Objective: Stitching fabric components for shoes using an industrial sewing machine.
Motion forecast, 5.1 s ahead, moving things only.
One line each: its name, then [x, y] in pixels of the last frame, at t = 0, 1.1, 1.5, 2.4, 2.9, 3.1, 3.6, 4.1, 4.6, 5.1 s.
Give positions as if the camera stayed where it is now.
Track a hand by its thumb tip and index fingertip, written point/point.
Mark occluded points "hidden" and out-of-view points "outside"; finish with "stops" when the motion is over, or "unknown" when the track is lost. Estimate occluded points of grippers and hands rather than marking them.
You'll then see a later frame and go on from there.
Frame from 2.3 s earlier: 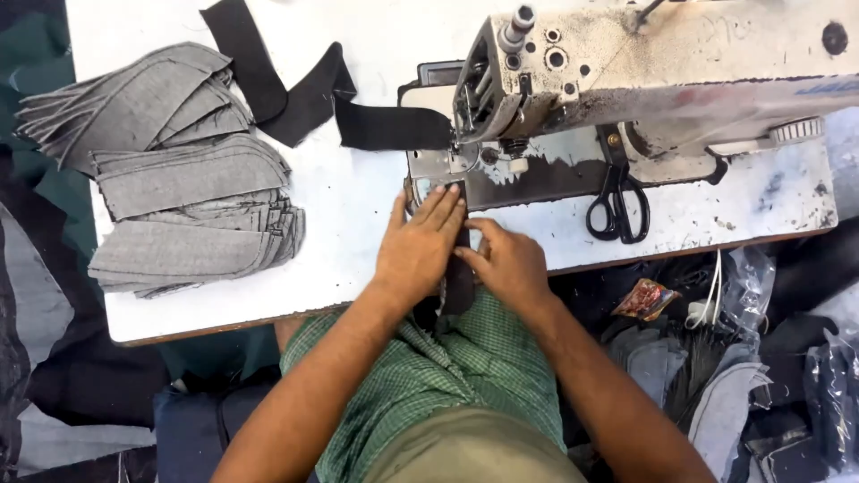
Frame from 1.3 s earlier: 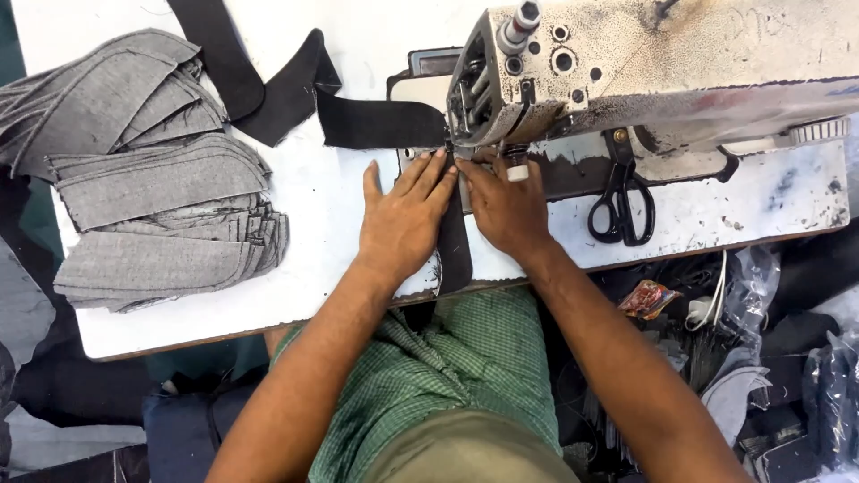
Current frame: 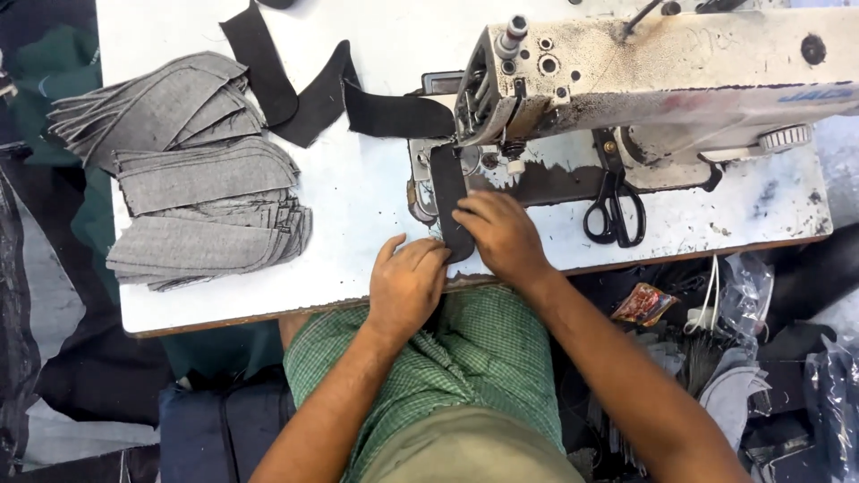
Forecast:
black curved fabric piece: [450, 201] [445, 198] [445, 175] [430, 119] [414, 109] [398, 113] [375, 110] [402, 88] stops
black curved fabric piece: [399, 115] [399, 115] [399, 115] [399, 115] [399, 115] [399, 115] [399, 115] outside outside outside
black curved fabric piece: [318, 98] [318, 98] [318, 98] [318, 98] [318, 98] [318, 98] [318, 98] outside outside hidden
black curved fabric piece: [260, 64] [260, 64] [260, 64] [260, 64] [260, 64] [260, 64] [260, 64] outside hidden hidden
left hand: [442, 265]/[444, 251] [447, 257]/[451, 226] [447, 246]/[451, 212] [421, 197]/[435, 178] [429, 190]/[435, 157] [439, 186]/[436, 157] [431, 171]/[426, 140] [410, 39]/outside [429, 41]/[387, 15] [195, 180]/[184, 167]
right hand: [475, 227]/[457, 212] [473, 292]/[455, 270] [466, 281]/[454, 253] [452, 219]/[445, 192] [456, 195]/[445, 168] [458, 191]/[449, 167] [457, 199]/[457, 169] [452, 199]/[456, 165] [450, 201]/[454, 167] [451, 203]/[457, 173]

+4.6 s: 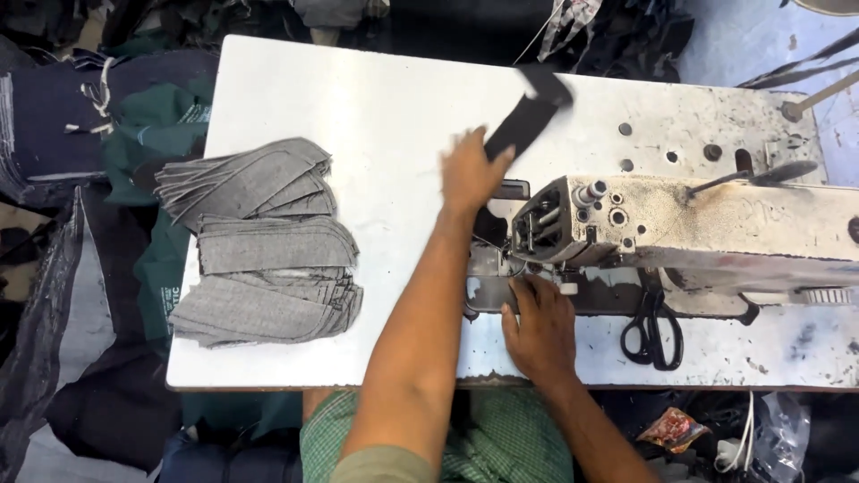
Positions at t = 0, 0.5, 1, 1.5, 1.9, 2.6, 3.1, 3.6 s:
grey and black curved fabric piece: hidden [260, 319] [254, 313] [258, 316] [436, 379] [457, 392] [474, 374] [496, 353]
left hand: [507, 159]/[472, 130] [284, 267]/[278, 253] [270, 334]/[271, 333] [278, 334]/[276, 333] [412, 362]/[416, 358] [447, 358]/[453, 346] [459, 360]/[454, 335] [486, 352]/[497, 323]
right hand: [505, 311]/[515, 280] [506, 314]/[516, 286] [488, 335]/[497, 308] [487, 339]/[496, 310] [463, 371]/[453, 332] [488, 379]/[477, 360] [479, 374]/[475, 349] [498, 348]/[498, 324]

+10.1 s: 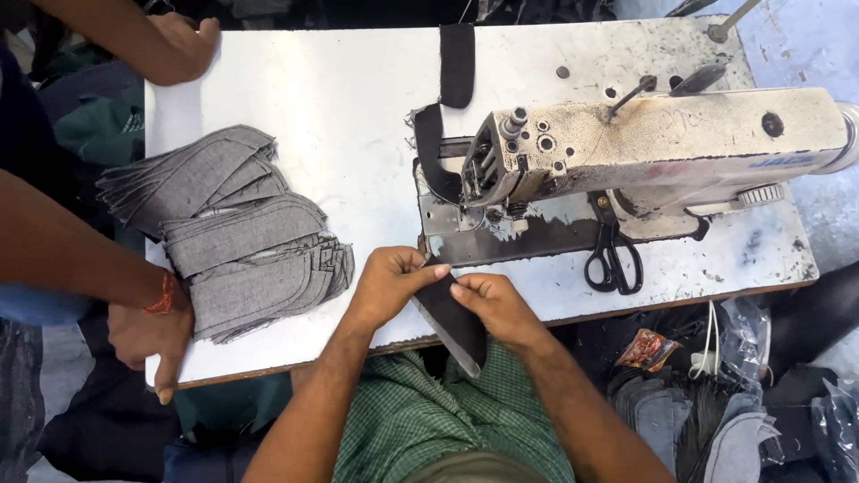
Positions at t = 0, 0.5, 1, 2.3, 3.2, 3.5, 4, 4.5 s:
grey and black curved fabric piece: [454, 319] [452, 317] [457, 318] [458, 286] [459, 273] [459, 264] [450, 236] [447, 236]
left hand: [443, 271]/[423, 284] [442, 285]/[444, 275] [446, 275]/[434, 286] [464, 242]/[462, 236] [454, 256]/[458, 231] [453, 253]/[456, 223] [451, 303]/[457, 282] [451, 292]/[450, 279]
right hand: [455, 291]/[445, 296] [448, 301]/[452, 304] [455, 291]/[456, 306] [462, 288]/[468, 259] [477, 246]/[465, 224] [476, 244]/[465, 221] [483, 252]/[469, 227] [474, 261]/[463, 249]

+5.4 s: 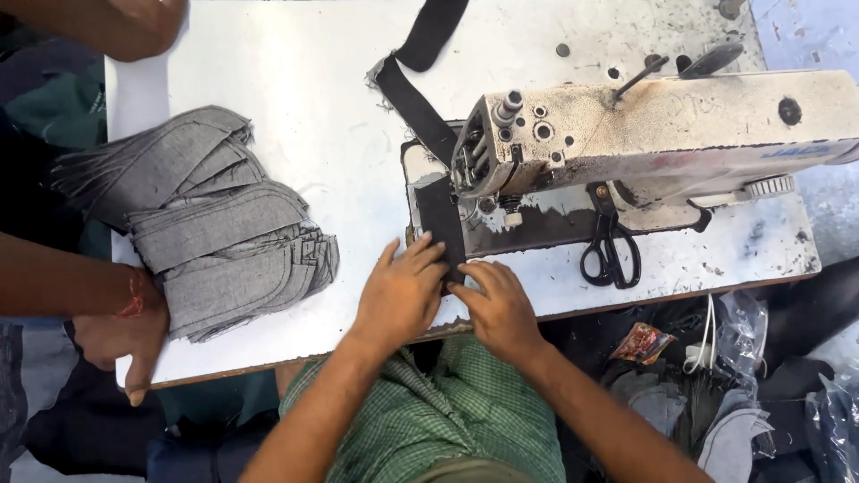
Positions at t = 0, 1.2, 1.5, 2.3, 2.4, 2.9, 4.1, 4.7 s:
grey and black curved fabric piece: [440, 228] [417, 164] [406, 161] [399, 158] [399, 161] [387, 157] [399, 161] [399, 161]
grey and black curved fabric piece: hidden hidden hidden hidden hidden [225, 286] [223, 275] [432, 274]
left hand: [439, 292]/[438, 275] [418, 244]/[435, 218] [431, 241]/[436, 210] [453, 227]/[442, 191] [454, 227]/[442, 189] [421, 190]/[423, 167] [254, 286]/[246, 283] [392, 254]/[390, 242]
right hand: [471, 304]/[454, 285] [460, 249]/[448, 222] [460, 238]/[447, 212] [668, 201]/[690, 184] [668, 203]/[693, 184] [572, 231]/[576, 221] [452, 271]/[458, 259] [442, 268]/[438, 273]

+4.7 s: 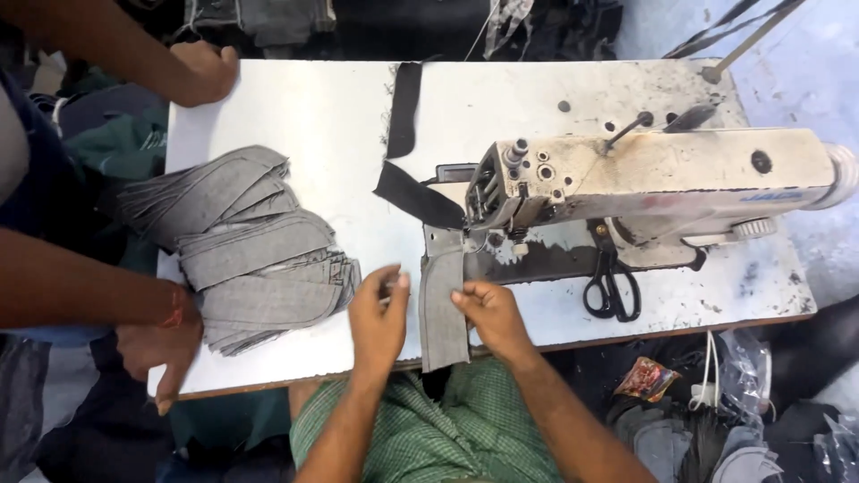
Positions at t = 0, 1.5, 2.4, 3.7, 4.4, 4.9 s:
grey and black curved fabric piece: [444, 302] [453, 323] [461, 339] [464, 351] [462, 349] [454, 316]
left hand: [411, 278]/[408, 268] [438, 284]/[439, 263] [433, 298]/[445, 311] [451, 319]/[451, 316] [440, 299]/[441, 302] [431, 286]/[431, 282]
right hand: [454, 295]/[450, 301] [464, 287]/[456, 272] [472, 289]/[452, 294] [462, 323]/[460, 317] [460, 337]/[460, 332] [468, 331]/[463, 325]

